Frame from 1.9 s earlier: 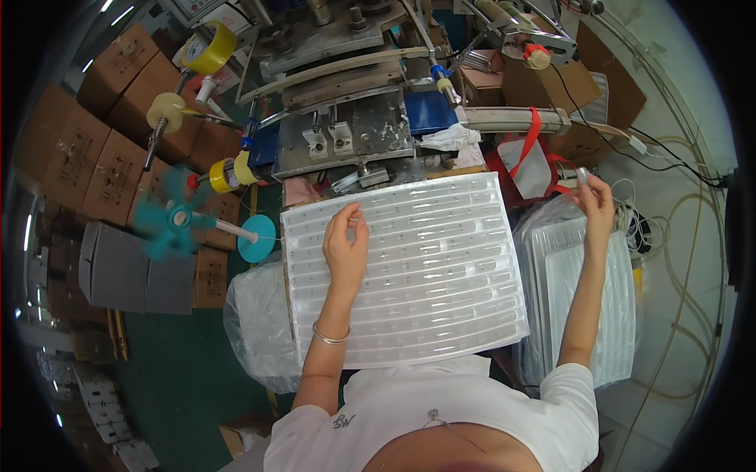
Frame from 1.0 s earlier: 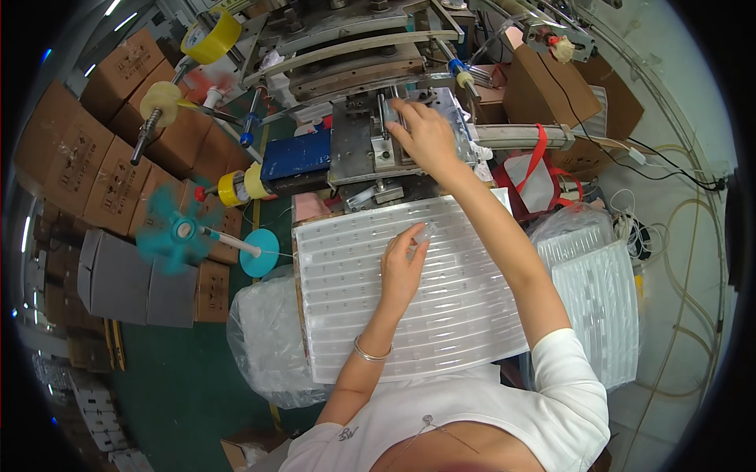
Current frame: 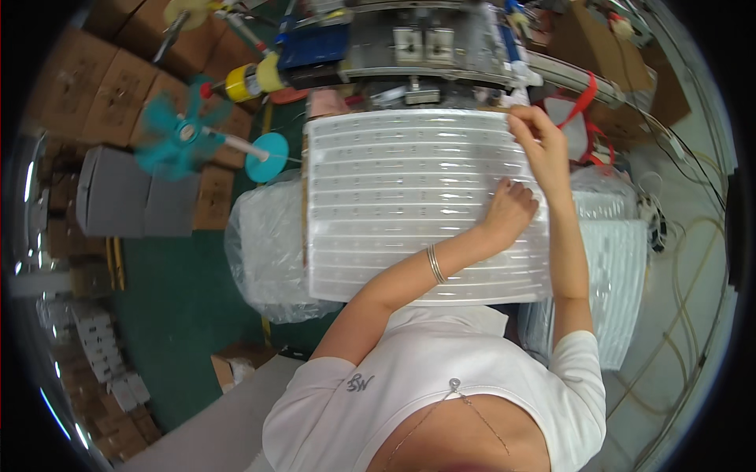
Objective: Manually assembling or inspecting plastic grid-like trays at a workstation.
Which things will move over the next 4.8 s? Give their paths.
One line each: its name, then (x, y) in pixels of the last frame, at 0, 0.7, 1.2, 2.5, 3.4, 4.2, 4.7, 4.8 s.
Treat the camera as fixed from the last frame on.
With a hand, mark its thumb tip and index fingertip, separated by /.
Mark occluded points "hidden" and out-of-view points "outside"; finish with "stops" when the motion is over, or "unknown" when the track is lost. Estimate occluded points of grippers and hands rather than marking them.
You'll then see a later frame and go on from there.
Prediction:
small clear plastic tube: (442, 13) (442, 13) (442, 13) (442, 13) (442, 13) (290, 168) (319, 226) (318, 223)
small clear plastic tube: hidden hidden hidden (308, 240) (493, 52) (413, 2) (400, 8) (400, 8)
left hand: (523, 213)/(528, 207) (310, 168)/(304, 157) (337, 117)/(330, 97) (266, 227)/(271, 220) (387, 86)/(384, 65) (308, 179)/(300, 158) (326, 242)/(328, 228) (327, 237)/(329, 223)
right hand: (510, 121)/(510, 116) (389, 188)/(383, 172) (381, 191)/(370, 171) (328, 245)/(310, 240) (481, 80)/(480, 62) (446, 15)/outside (374, 239)/(365, 234) (378, 239)/(368, 234)

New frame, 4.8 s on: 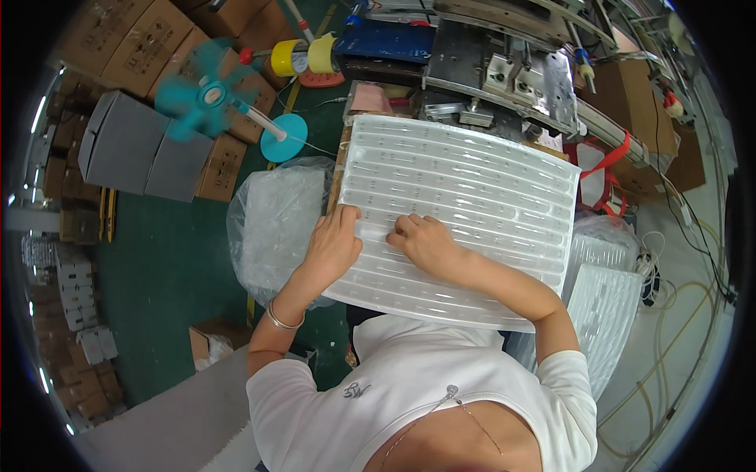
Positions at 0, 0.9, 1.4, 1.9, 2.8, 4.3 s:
small clear plastic tube: (527, 54) (527, 54) (509, 82) (401, 151) (412, 139) (409, 229)
small clear plastic tube: (393, 232) (577, 133) (550, 31) (534, 42) stops
left hand: (354, 235)/(360, 221) (444, 126)/(443, 96) (481, 104)/(477, 83) (406, 160)/(402, 153) (383, 150)/(395, 135) (395, 243)/(403, 227)
right hand: (405, 247)/(396, 240) (542, 145)/(546, 125) (518, 55)/(524, 44) (489, 154)/(497, 133) (483, 149)/(486, 143) (450, 238)/(435, 224)

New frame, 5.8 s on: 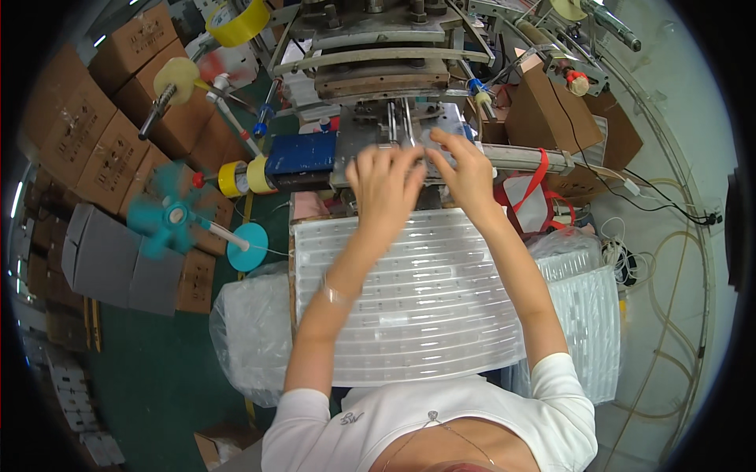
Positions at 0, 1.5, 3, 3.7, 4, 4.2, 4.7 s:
small clear plastic tube: (410, 147) (356, 276) (403, 312) hidden hidden hidden hidden
small clear plastic tube: (435, 144) (388, 136) (388, 136) (388, 136) (388, 136) (386, 123) (379, 236)
small clear plastic tube: hidden hidden (428, 293) (470, 245) (484, 223) (476, 173) (418, 115)
left hand: (423, 176)/(419, 156) (351, 276)/(357, 267) (397, 323)/(400, 314) (406, 326)/(415, 307) (394, 227)/(385, 201) (393, 142)/(382, 123) (387, 237)/(376, 221)
right hand: (431, 153)/(436, 135) (450, 229)/(447, 210) (442, 301)/(431, 288) (469, 258)/(465, 246) (481, 235)/(478, 214) (476, 186)/(478, 166) (407, 135)/(410, 118)

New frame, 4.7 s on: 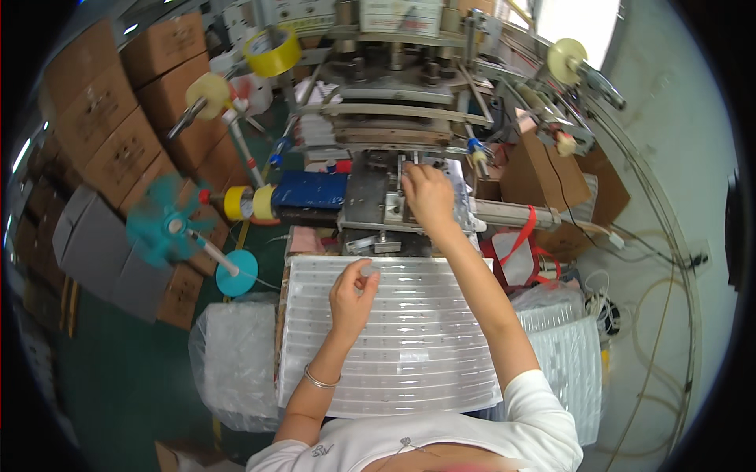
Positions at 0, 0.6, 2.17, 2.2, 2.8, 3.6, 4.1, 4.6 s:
small clear plastic tube: (369, 270) (372, 289) hidden hidden hidden hidden hidden hidden
small clear plastic tube: (415, 165) (406, 179) (409, 297) (407, 301) (439, 353) hidden hidden hidden
small clear plastic tube: hidden (423, 351) (397, 175) (391, 175) (373, 190) (373, 190) (382, 188) (410, 319)
small clear plastic tube: hidden hidden hidden hidden (460, 355) (479, 274) (429, 188) (426, 165)
left hand: (375, 275)/(366, 259) (388, 290)/(378, 277) (418, 298)/(414, 278) (418, 305)/(415, 285) (436, 364)/(439, 354) (372, 266)/(372, 251) (404, 212)/(400, 196) (436, 333)/(434, 311)
right hand: (403, 183)/(407, 168) (438, 358)/(425, 353) (414, 177)/(417, 166) (416, 175)/(420, 165) (461, 361)/(451, 356) (472, 275)/(474, 267) (421, 197)/(426, 182) (422, 172)/(430, 159)

